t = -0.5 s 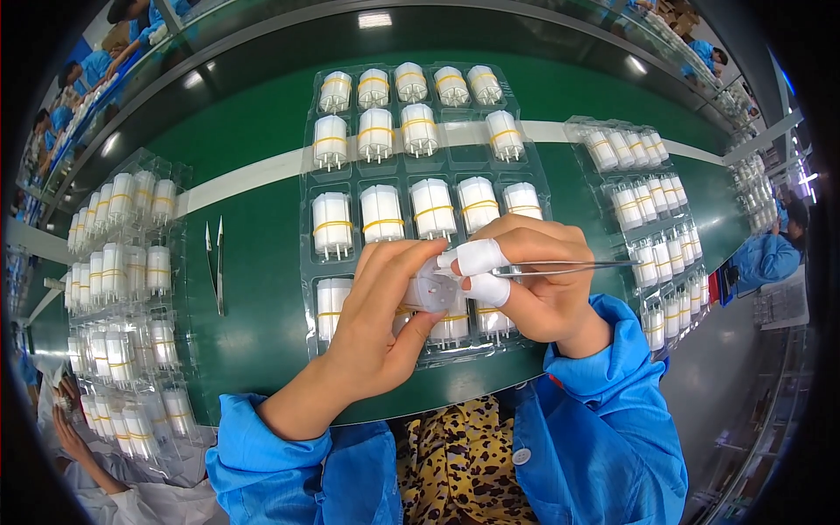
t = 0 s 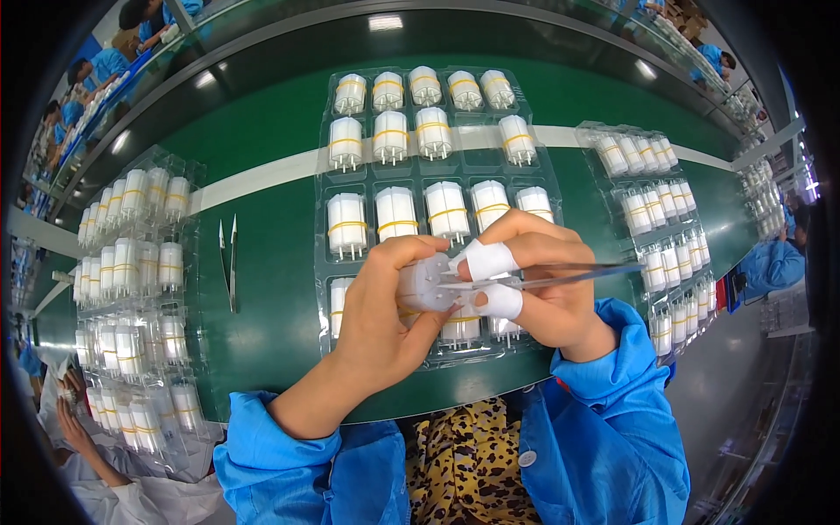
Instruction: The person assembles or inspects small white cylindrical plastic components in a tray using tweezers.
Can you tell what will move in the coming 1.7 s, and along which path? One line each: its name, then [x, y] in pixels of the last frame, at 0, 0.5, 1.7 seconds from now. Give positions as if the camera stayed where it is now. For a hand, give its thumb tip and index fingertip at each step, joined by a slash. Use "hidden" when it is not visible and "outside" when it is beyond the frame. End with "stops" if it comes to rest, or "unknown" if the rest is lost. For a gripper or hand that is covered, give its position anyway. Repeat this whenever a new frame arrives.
metal tweezers: [546, 276] [547, 267] [557, 253]
left hand: [452, 303]/[430, 249] [443, 301]/[448, 237] [444, 312]/[446, 242]
right hand: [479, 301]/[469, 268] [481, 286]/[475, 257] [493, 277]/[489, 245]

